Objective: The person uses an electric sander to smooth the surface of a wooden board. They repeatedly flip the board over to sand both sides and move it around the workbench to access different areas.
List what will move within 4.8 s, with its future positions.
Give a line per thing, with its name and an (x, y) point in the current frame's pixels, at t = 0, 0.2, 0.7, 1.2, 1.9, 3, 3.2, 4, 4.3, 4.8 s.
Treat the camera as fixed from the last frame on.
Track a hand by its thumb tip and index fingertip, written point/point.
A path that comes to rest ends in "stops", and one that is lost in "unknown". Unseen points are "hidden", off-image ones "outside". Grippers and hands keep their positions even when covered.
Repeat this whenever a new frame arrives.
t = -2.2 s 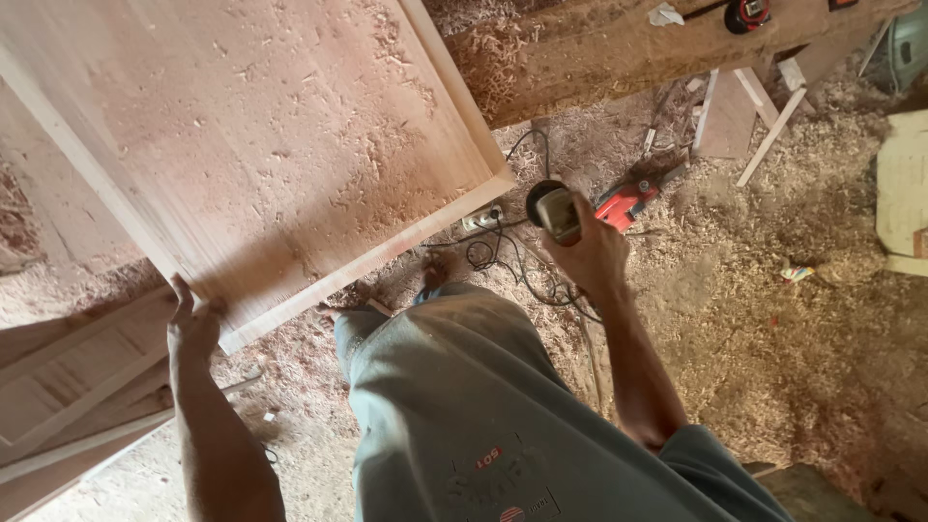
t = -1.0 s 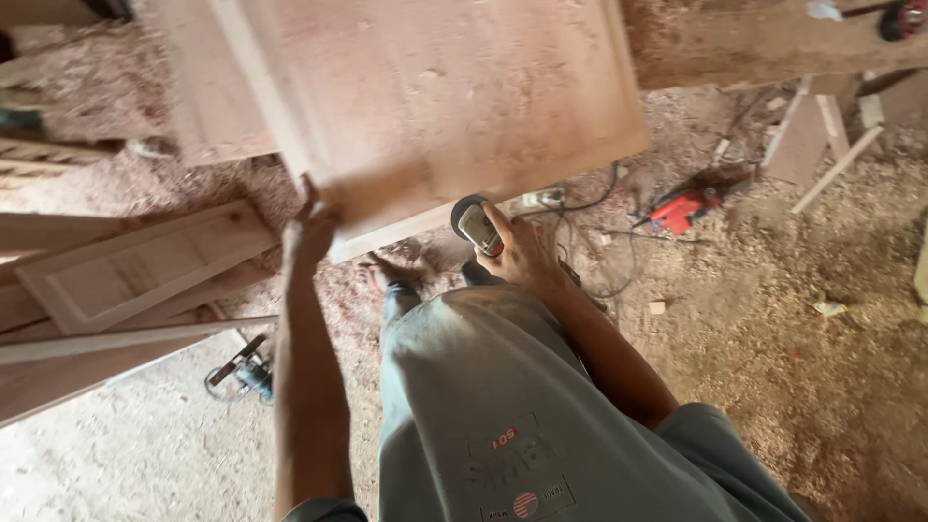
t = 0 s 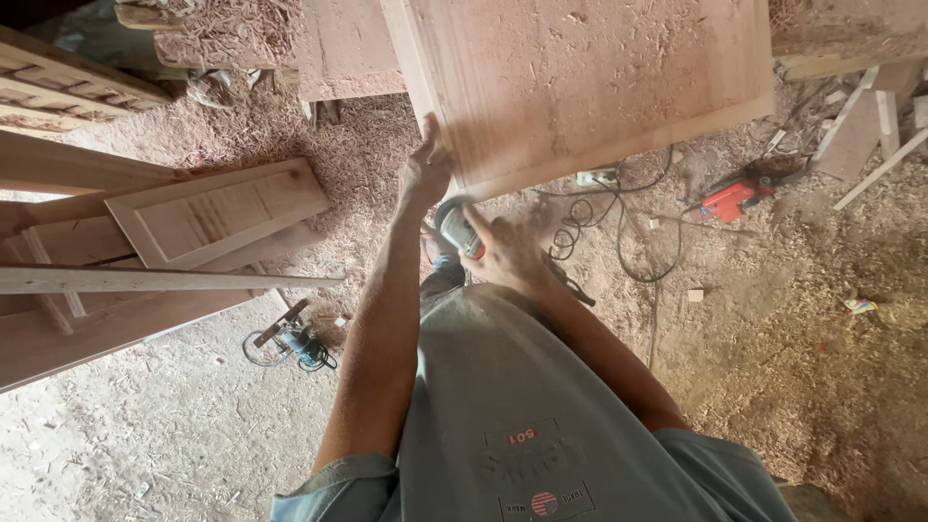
square framed wooden panel: (580, 29) (577, 25) (586, 24) outside outside outside outside outside outside outside
red corded disc sander: (481, 244) (483, 251) (471, 242) (589, 200) (758, 158) (570, 200) (662, 195) (730, 249) (739, 214) (729, 199)
left hand: (451, 151)/(424, 108) (449, 153)/(425, 110) (450, 155)/(430, 111) (444, 143)/(428, 107) (435, 145)/(409, 104) (441, 167)/(432, 146) (420, 101)/(425, 112) (295, 43)/(311, 82) outside/(18, 28) outside
right hand: (459, 254)/(462, 204) (465, 261)/(467, 216) (452, 261)/(449, 210) (566, 214)/(578, 160) (735, 163)/(762, 124) (549, 202)/(562, 164) (650, 166)/(692, 145) (740, 218)/(775, 220) (745, 188)/(781, 186) (740, 165)/(769, 161)

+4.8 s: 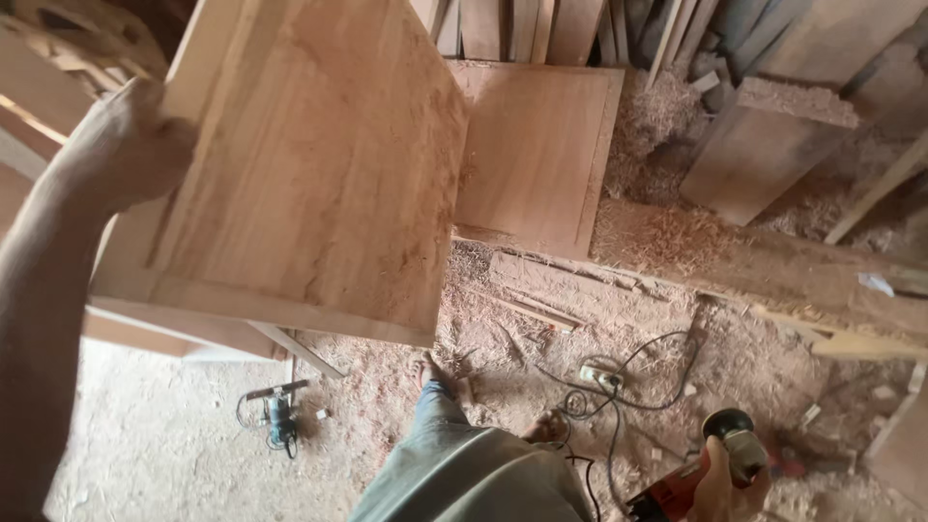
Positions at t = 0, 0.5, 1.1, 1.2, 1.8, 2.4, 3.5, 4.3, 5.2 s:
square framed wooden panel: (312, 152) (337, 195) (581, 193) (608, 185) (540, 210) (517, 196) (542, 228) (545, 203) (552, 209)
red corded disc sander: (710, 471) (732, 479) outside outside outside (527, 397) (517, 380) (690, 425) (680, 432)
left hand: (176, 121)/(164, 104) (258, 134)/(237, 122) (731, 209)/(709, 223) (811, 253)/(769, 258) (710, 321)/(703, 309) (401, 273)/(394, 253) (423, 291)/(415, 255) (407, 280)/(393, 249) (409, 281)/(395, 255)
right hand: (719, 439)/(754, 446) (709, 441)/(744, 463) (742, 519)/outside outside outside (512, 388)/(549, 368) (499, 382)/(527, 345) (670, 413)/(713, 391) (663, 422)/(700, 399)

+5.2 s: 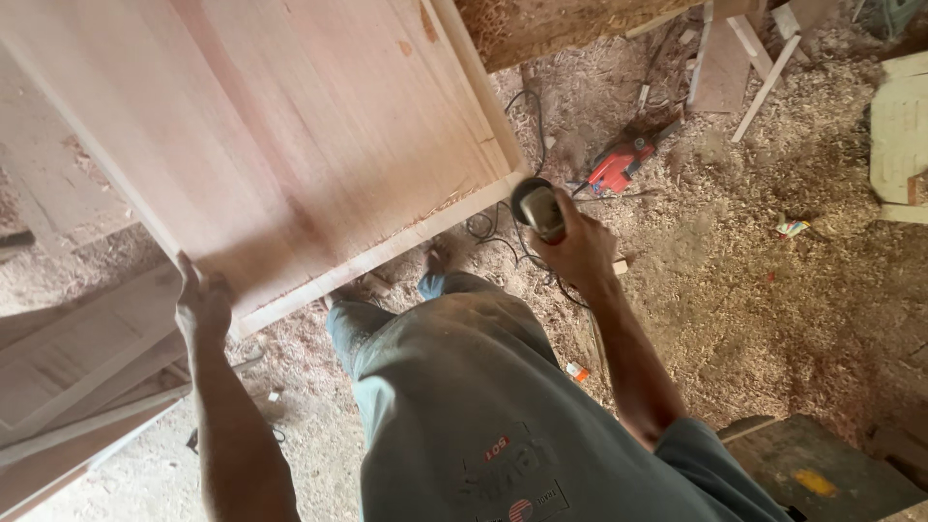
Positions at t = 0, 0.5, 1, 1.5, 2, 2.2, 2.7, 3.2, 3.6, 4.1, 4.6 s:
square framed wooden panel: (261, 101) (282, 124) (322, 111) (332, 97) (325, 108) (325, 108) (353, 111) (301, 115) (258, 127) (256, 36) (195, 56)
red corded disc sander: (554, 229) (481, 250) (421, 265) (348, 298) (303, 328) (282, 332) (304, 348) (434, 296) (562, 237) (611, 238) (515, 255)
left hand: (217, 273)/(177, 257) (217, 269)/(185, 256) (228, 257)/(231, 249) (226, 247)/(199, 231) (224, 248)/(190, 230) (217, 249)/(186, 227) (212, 233)/(211, 228) (197, 253)/(221, 251) (326, 293)/(343, 302) (419, 158)/(444, 154) (209, 281)/(206, 273)
right hand: (536, 231)/(555, 187) (468, 260)/(475, 209) (406, 275)/(405, 225) (339, 312)/(328, 264) (289, 340)/(273, 292) (271, 352)/(251, 303) (291, 355)/(289, 312) (414, 292)/(436, 250) (540, 225)/(581, 185) (594, 227)/(636, 199) (491, 251)/(524, 209)

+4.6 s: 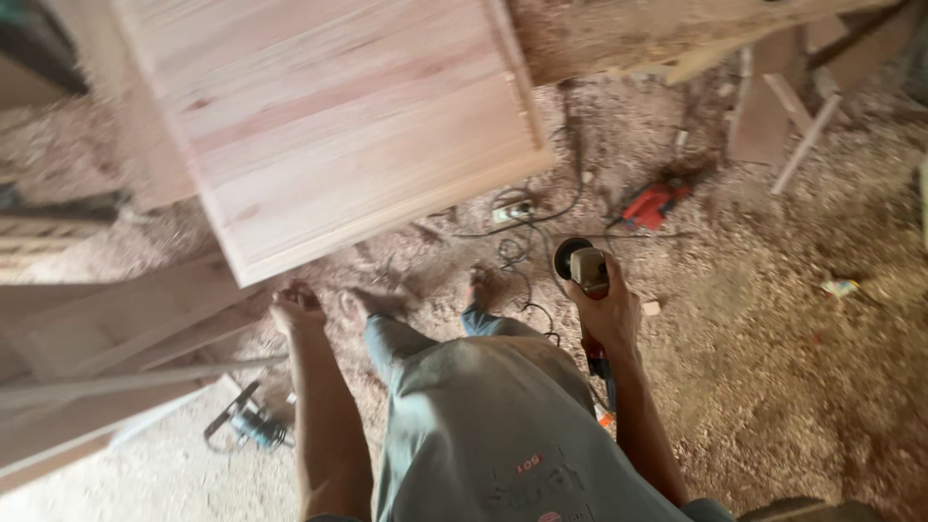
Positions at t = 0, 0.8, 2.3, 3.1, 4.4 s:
square framed wooden panel: (319, 80) (383, 93) (343, 84) (354, 79) (354, 85)
red corded disc sander: (592, 293) (313, 304) (599, 216) (570, 225) (620, 222)
left hand: (289, 281)/(286, 273) (271, 230)/(239, 200) (266, 241)/(235, 207) (272, 241)/(243, 209) (263, 240)/(242, 216)
right hand: (568, 286)/(605, 249) (298, 324)/(290, 271) (580, 224)/(600, 179) (554, 233)/(567, 195) (600, 230)/(625, 189)

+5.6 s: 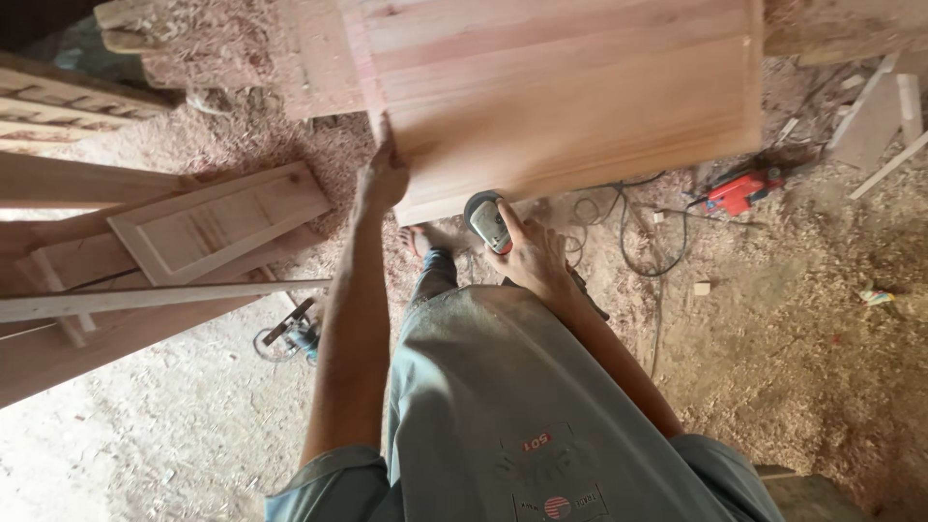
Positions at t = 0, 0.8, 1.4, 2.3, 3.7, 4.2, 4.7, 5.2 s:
square framed wooden panel: (551, 43) (564, 52) (561, 46) (578, 37) (574, 10) (594, 55) (643, 79) outside
red corded disc sander: (508, 242) (436, 256) (571, 238) (573, 225) (652, 290) (813, 325) (902, 354) (855, 376)
left hand: (402, 155)/(381, 119) (415, 155)/(390, 114) (407, 148)/(390, 106) (424, 151)/(398, 110) (417, 117)/(428, 143) (510, 237)/(510, 235) (673, 237)/(683, 228) (645, 136)/(669, 148)
right hand: (491, 249)/(504, 200) (412, 269)/(411, 220) (549, 237)/(578, 198) (555, 232)/(579, 186) (626, 279)/(676, 245) (801, 303)/(857, 283) (903, 331)/outside (852, 357)/(914, 351)

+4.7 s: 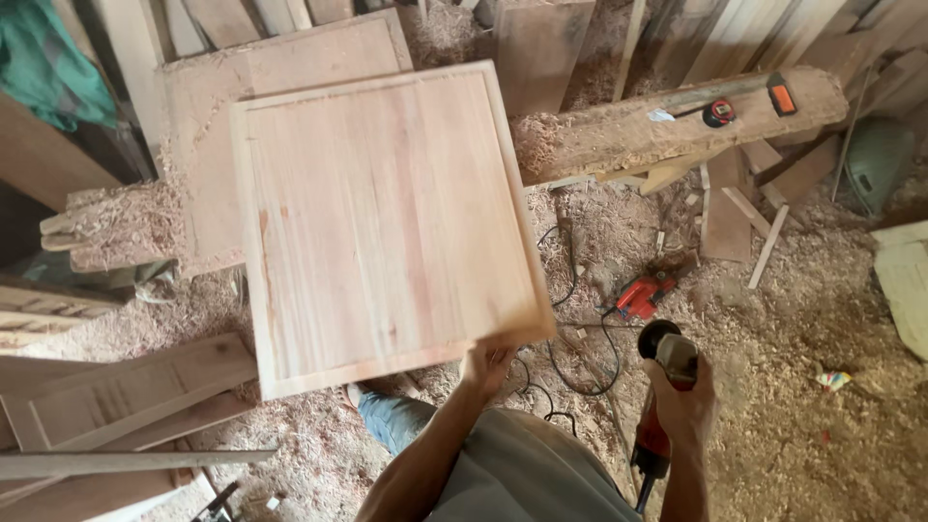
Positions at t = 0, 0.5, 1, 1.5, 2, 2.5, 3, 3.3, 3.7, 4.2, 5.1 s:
square framed wooden panel: (389, 229) (334, 194) (324, 216) (333, 208) (351, 204) (353, 201) (325, 189) (334, 179) (339, 174) (335, 176) (350, 194)
red corded disc sander: (664, 389) (646, 420) (467, 382) (330, 394) (353, 371) (471, 299) (559, 257) (508, 287) (571, 251) (521, 271) (508, 281)
left hand: (493, 341)/(503, 332) (443, 269)/(470, 275) (200, 401)/(220, 399) (293, 333)/(250, 309) (306, 322)/(266, 300) (289, 327)/(296, 325) (274, 328)/(270, 313) (279, 325)/(242, 299) (285, 315)/(245, 295) (283, 318)/(247, 303) (284, 320)/(262, 309)
right hand: (648, 367)/(698, 352) (629, 401)/(679, 385) (449, 385)/(469, 347) (319, 408)/(319, 359) (339, 381)/(337, 337) (461, 308)/(464, 264) (545, 265)/(560, 226) (495, 295)/(501, 259) (557, 252)/(571, 218) (509, 279)/(517, 242) (500, 292)/(503, 252)

